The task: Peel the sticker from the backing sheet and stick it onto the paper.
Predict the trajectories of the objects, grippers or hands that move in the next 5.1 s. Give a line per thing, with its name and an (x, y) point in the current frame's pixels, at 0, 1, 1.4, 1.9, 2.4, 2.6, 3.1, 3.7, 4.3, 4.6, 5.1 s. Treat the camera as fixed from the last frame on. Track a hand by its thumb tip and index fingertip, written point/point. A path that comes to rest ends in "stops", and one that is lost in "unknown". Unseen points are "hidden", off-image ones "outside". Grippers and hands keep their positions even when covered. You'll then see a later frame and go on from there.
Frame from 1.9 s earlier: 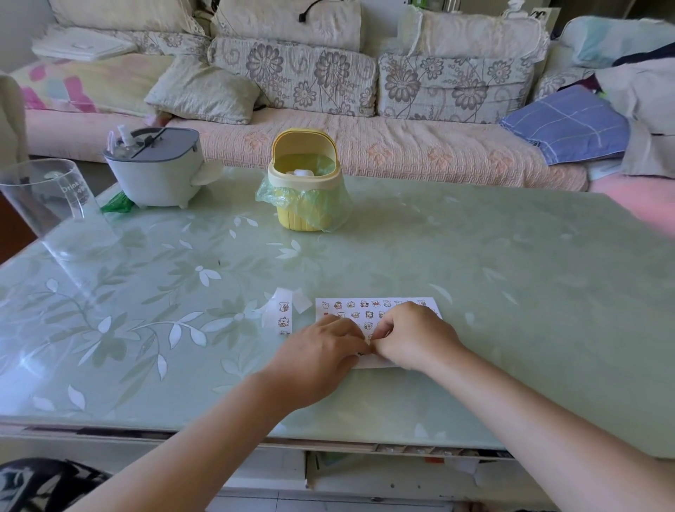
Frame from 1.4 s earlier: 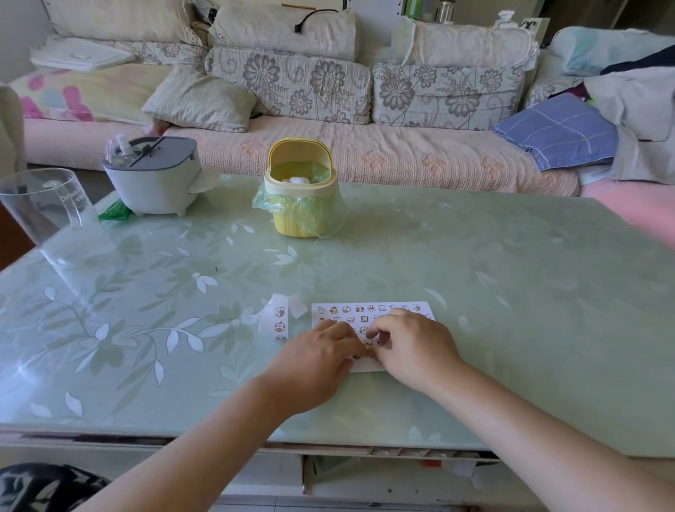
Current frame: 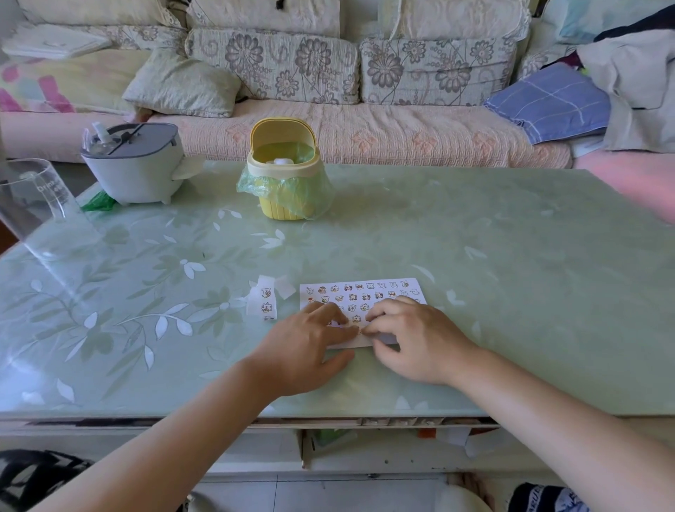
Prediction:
white sticker backing strip: (266, 298) (267, 290) (262, 282) (264, 287) (263, 290) (263, 292) stops
small cartoon sticker: hidden hidden hidden hidden hidden hidden hidden (260, 280) (326, 285) (371, 308) (370, 324)
left hand: (353, 348)/(361, 330) (268, 300)/(256, 287) (257, 280)/(251, 294) (251, 265)/(259, 282) (247, 271)/(259, 279) (246, 271)/(258, 281) (244, 274)/(256, 284) (242, 275)/(257, 287) (295, 275)/(291, 266) (347, 320)/(353, 304) (353, 331)/(359, 321)
right hand: (376, 337)/(364, 339) (271, 283)/(276, 273) (269, 272)/(270, 267) (261, 273)/(261, 264) (263, 278)/(255, 271) (264, 277)/(256, 271) (265, 277)/(255, 272) (258, 281)/(256, 280) (325, 281)/(326, 278) (372, 308)/(372, 308) (371, 323)/(370, 326)

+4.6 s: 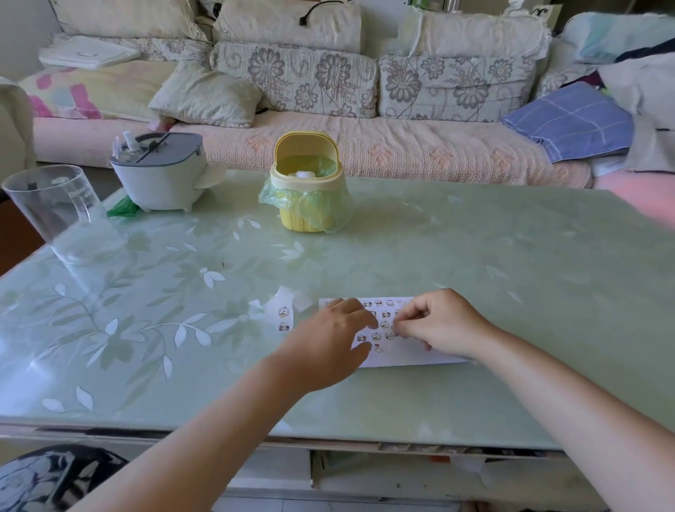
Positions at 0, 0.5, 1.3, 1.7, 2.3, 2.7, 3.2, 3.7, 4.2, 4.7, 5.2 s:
white sticker backing strip: (283, 310) (283, 310) (283, 310) (283, 310) (283, 310) (283, 310) (283, 310) (283, 310) (282, 309) (275, 300) (274, 293)
small cartoon sticker: (392, 327) (392, 343) (391, 345) (393, 345) (391, 346) stops
left hand: (369, 339)/(376, 322) (375, 350)/(380, 340) (368, 355)/(387, 350) (377, 358)/(395, 343) (383, 373)/(396, 352) (385, 354)/(380, 310) (373, 354)/(373, 309) (350, 317)/(364, 295) (272, 308)/(262, 293) (274, 293)/(265, 289) (265, 276)/(270, 287)
right hand: (395, 327)/(395, 328) (393, 343)/(392, 346) (397, 341)/(395, 331) (401, 342)/(388, 342) (418, 371)/(398, 366) (391, 365)/(383, 316) (407, 353)/(414, 307) (387, 316)/(381, 296) (296, 300)/(300, 307) (289, 287)/(288, 290) (285, 287)/(285, 274)

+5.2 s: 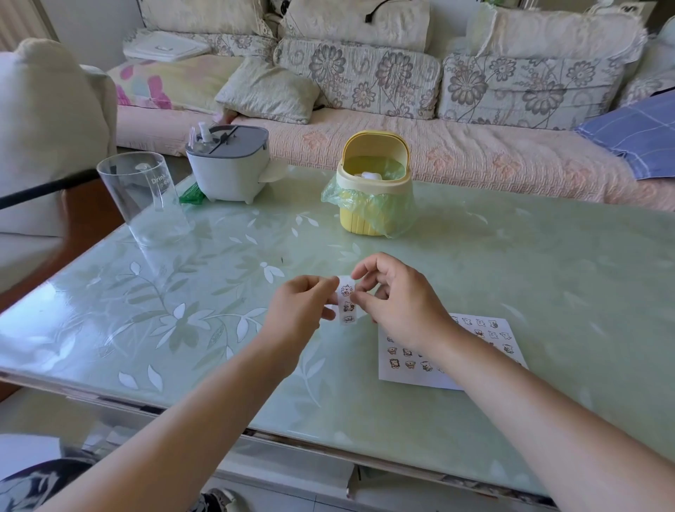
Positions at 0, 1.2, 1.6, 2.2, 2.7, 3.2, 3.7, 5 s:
white sticker backing strip: (345, 299) (343, 317) (342, 321) (363, 335) stops
small cartoon sticker: (346, 290) (342, 300) (339, 303) (380, 302) (465, 350) (478, 371) (473, 371) (483, 372)
small cartoon sticker: (348, 306) (350, 315) (349, 316) (342, 329) (335, 341) stops
left hand: (334, 280)/(337, 291) (334, 296)/(337, 304) (335, 295)/(339, 304) (358, 279)/(341, 280) (439, 361)/(447, 349) (450, 372)/(458, 362) (446, 372)/(467, 364) (468, 399)/(481, 371)
right hand: (353, 292)/(356, 280) (345, 297)/(342, 294) (346, 298)/(344, 299) (381, 298)/(385, 300) (469, 349)/(472, 351) (477, 366)/(477, 368) (482, 368)/(473, 370) (508, 399)/(479, 383)

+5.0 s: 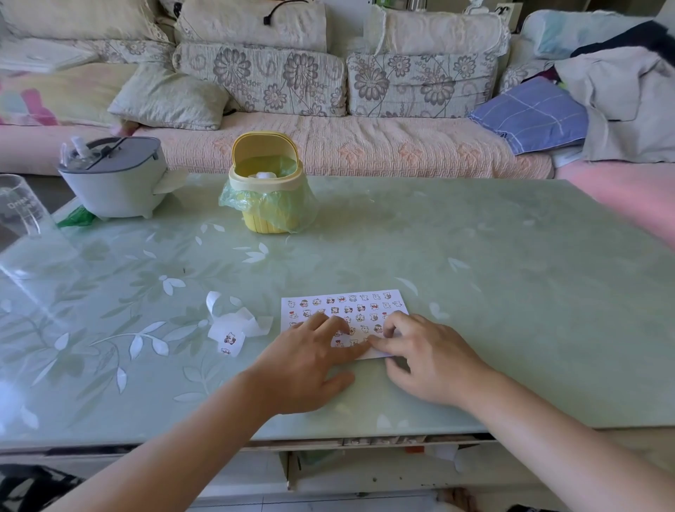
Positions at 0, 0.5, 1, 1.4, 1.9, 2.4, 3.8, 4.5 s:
white sticker backing strip: (232, 327) (232, 327) (232, 327) (232, 327) (205, 322) (213, 313) (238, 320) (229, 320)
small cartoon sticker: (230, 339) (230, 339) (230, 339) (224, 335) (216, 330) (228, 315) (257, 302) (364, 319)
left hand: (355, 367)/(370, 340) (362, 365)/(368, 342) (322, 336)/(332, 328) (233, 315)/(236, 305) (228, 328)/(214, 323) (243, 317)/(223, 322) (232, 286)/(221, 299) (346, 333)/(356, 318)
right hand: (390, 359)/(372, 350) (386, 358)/(365, 344) (342, 317)/(336, 321) (270, 321)/(277, 333) (234, 317)/(242, 329) (233, 308)/(231, 305) (258, 298)/(260, 298) (367, 316)/(366, 317)

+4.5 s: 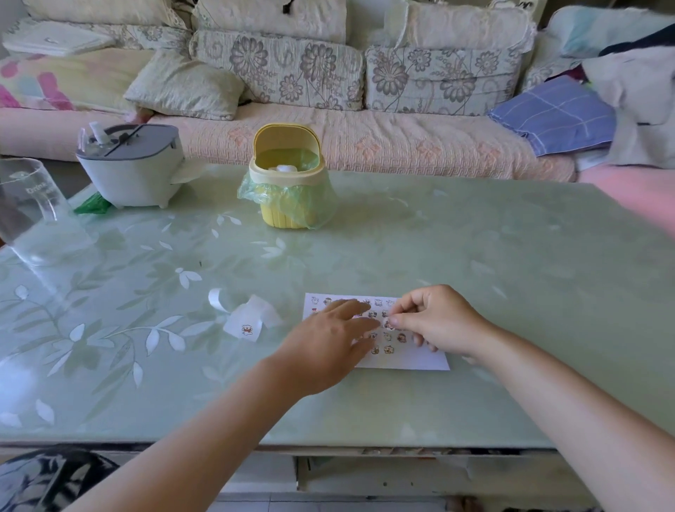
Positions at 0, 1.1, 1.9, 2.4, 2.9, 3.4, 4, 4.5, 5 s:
white sticker backing strip: (247, 318) (247, 318) (247, 318) (247, 318) (247, 318) (247, 318) (247, 318) (255, 303) (256, 299)
small cartoon sticker: (388, 323) (401, 348) (408, 349) hidden hidden hidden hidden hidden hidden
small cartoon sticker: (248, 328) (248, 328) (248, 328) (248, 328) (248, 328) (248, 328) (252, 313) (256, 301) (255, 278)
left hand: (370, 337)/(379, 321) (374, 345)/(397, 350) (398, 367)/(403, 345) (401, 375)/(412, 348) (388, 378)/(388, 323) (370, 354)/(364, 310) (238, 310)/(235, 299) (239, 297)/(244, 310) (250, 287)/(250, 293)
right hand: (392, 320)/(391, 321) (406, 341)/(403, 346) (425, 347)/(411, 348) (433, 383)/(411, 365) (404, 390)/(396, 329) (400, 341)/(399, 305) (281, 321)/(283, 331) (256, 293)/(258, 298) (262, 262)/(263, 265)

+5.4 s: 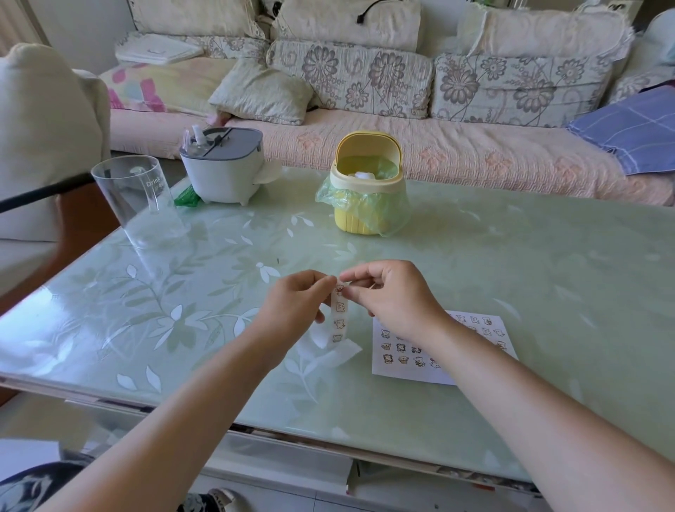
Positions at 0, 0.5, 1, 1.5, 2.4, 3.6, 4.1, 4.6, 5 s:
white sticker backing strip: (337, 315) (330, 314) (331, 313) (339, 321) (325, 319) stops
small cartoon sticker: (341, 288) (333, 293) (332, 297) (360, 291) (504, 360) (498, 370) (502, 369) (515, 376) (514, 377)
left hand: (332, 276)/(342, 292) (323, 280)/(337, 293) (325, 282)/(336, 294) (338, 277)/(332, 278) (478, 365)/(485, 365) (475, 372)/(494, 372) (468, 380)/(494, 372) (497, 391)/(506, 367) (494, 397)/(507, 374)
right hand: (343, 288)/(340, 279) (337, 294)/(329, 284) (336, 297)/(336, 296) (359, 291)/(365, 287) (501, 356)/(505, 361) (503, 364)/(496, 364) (510, 374)/(501, 376) (530, 408)/(507, 386) (525, 402)/(505, 396)

